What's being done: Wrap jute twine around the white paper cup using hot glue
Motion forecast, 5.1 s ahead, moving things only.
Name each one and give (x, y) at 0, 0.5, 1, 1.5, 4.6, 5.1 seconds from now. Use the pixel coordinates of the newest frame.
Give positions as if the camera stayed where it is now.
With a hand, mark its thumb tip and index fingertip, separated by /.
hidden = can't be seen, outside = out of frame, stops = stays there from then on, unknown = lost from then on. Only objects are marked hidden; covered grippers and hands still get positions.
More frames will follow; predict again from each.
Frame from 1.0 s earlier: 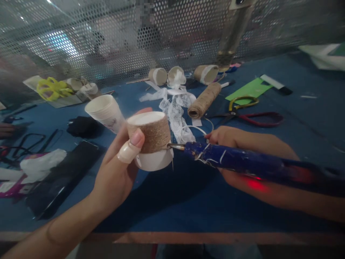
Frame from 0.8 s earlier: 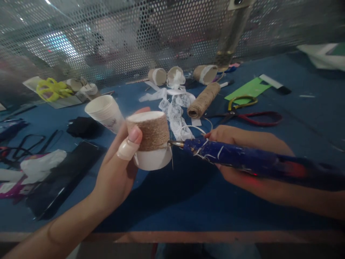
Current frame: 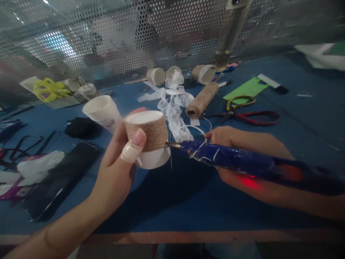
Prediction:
blue hot glue gun: (254, 164) (252, 164) (254, 166) (253, 164) hidden (251, 171)

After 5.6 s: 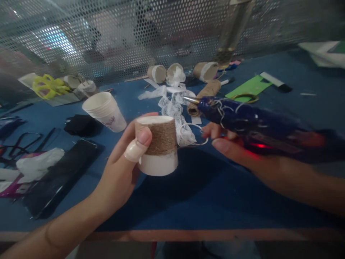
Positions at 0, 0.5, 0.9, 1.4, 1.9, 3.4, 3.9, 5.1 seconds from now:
twine-wrapped white paper cup: (157, 145) (163, 147) (160, 144) (159, 144) (161, 145) (167, 152) (174, 158) (180, 161)
blue hot glue gun: (252, 152) (248, 135) (240, 137) (242, 137) (254, 131) (246, 133) (239, 137) hidden
strand of jute twine: hidden (189, 155) (187, 155) (187, 155) (189, 149) (192, 154) (197, 152) hidden
left hand: (144, 125)/(156, 119) (155, 129)/(162, 122) (146, 127)/(156, 118) (148, 125)/(156, 117) (152, 127)/(160, 120) (156, 135)/(166, 124) (169, 150)/(175, 129) (178, 166)/(180, 133)

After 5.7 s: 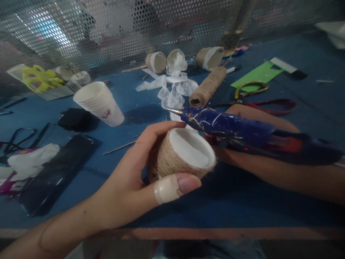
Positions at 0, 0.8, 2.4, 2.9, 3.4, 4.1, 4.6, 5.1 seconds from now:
twine-wrapped white paper cup: (183, 158) (166, 146) (165, 146) (160, 144) (156, 138) (151, 135) (149, 135) (153, 135)
blue hot glue gun: hidden (256, 129) hidden (268, 122) (289, 124) (273, 152) (273, 158) (274, 166)
left hand: (183, 174)/(188, 127) (164, 136)/(165, 123) (155, 129)/(162, 120) (145, 117)/(171, 119) (139, 111)/(166, 113) (132, 102)/(153, 106) (131, 110)/(147, 107) (136, 115)/(150, 109)

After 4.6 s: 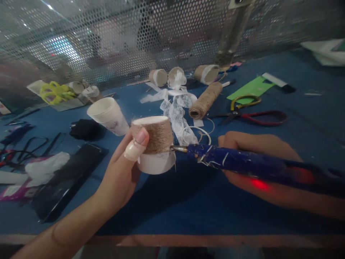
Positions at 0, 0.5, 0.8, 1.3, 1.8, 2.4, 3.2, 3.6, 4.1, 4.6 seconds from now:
twine-wrapped white paper cup: (155, 145) (158, 144) (155, 145) (155, 146) (159, 145) (165, 149) (165, 149) (168, 151) (169, 152) (171, 154)
blue hot glue gun: (263, 165) (263, 173) (260, 166) (262, 170) (261, 161) (259, 149) (262, 140) (261, 135) (254, 134) (251, 134)
left hand: (141, 125)/(153, 120) (145, 128)/(155, 122) (136, 127)/(151, 122) (136, 126)/(153, 123) (139, 125)/(155, 121) (151, 135)/(158, 124) (160, 138)/(163, 125) (165, 139)/(167, 127) (163, 140)/(167, 127) (161, 142)/(168, 130)

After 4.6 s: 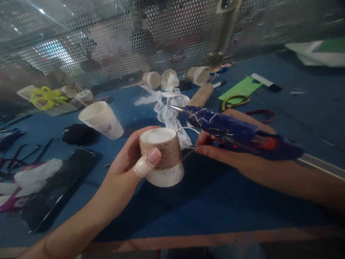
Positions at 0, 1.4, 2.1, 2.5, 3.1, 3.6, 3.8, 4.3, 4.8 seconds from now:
twine-wrapped white paper cup: (162, 156) (169, 163) (175, 164) (169, 161) (158, 149) (147, 141) (145, 139) stops
blue hot glue gun: (237, 134) (237, 136) (234, 132) (231, 134) (239, 134) (248, 151) (249, 157) (247, 166) (248, 164)
strand of jute twine: (188, 155) (192, 157) (193, 149) (190, 153) (187, 154) (169, 149) (164, 149) (160, 153) (161, 152)
left hand: (152, 145)/(159, 132) (162, 155)/(168, 135) (162, 148)/(174, 139) (168, 150)/(172, 139) (151, 140)/(158, 129) (143, 138)/(142, 117) (143, 138)/(140, 118) (145, 140)/(142, 123) (144, 139)/(142, 122)
right hand: (197, 151)/(207, 139) (200, 147)/(209, 140) (197, 150)/(205, 143) (194, 151)/(202, 144) (197, 146)/(209, 147) (207, 157)/(205, 155) (210, 160)/(208, 161) (207, 169)/(223, 171) (209, 164)/(224, 168)

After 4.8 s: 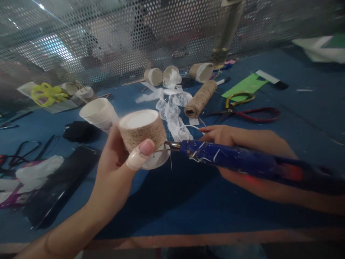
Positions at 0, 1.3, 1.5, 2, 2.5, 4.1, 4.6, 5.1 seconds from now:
twine-wrapped white paper cup: (146, 139) (149, 143) (149, 142) (147, 143) (150, 143) (152, 146) (155, 151) (157, 150)
blue hot glue gun: (254, 163) (257, 170) (256, 166) (253, 158) (257, 171) hidden (256, 124) (250, 125)
strand of jute twine: (163, 150) (156, 155) (156, 153) (171, 152) (157, 155) hidden (186, 148) (186, 148)
left hand: (146, 137)/(144, 118) (131, 132)/(143, 124) (132, 130)/(139, 118) (127, 127)/(140, 115) (139, 133)/(147, 120) (149, 137)/(152, 125) (152, 136)/(156, 130) (144, 136)/(158, 130)
right hand: (213, 163)/(229, 167) (211, 169)/(228, 168) (212, 165)/(231, 166) (215, 159)/(218, 159) (211, 168)/(228, 170) unknown

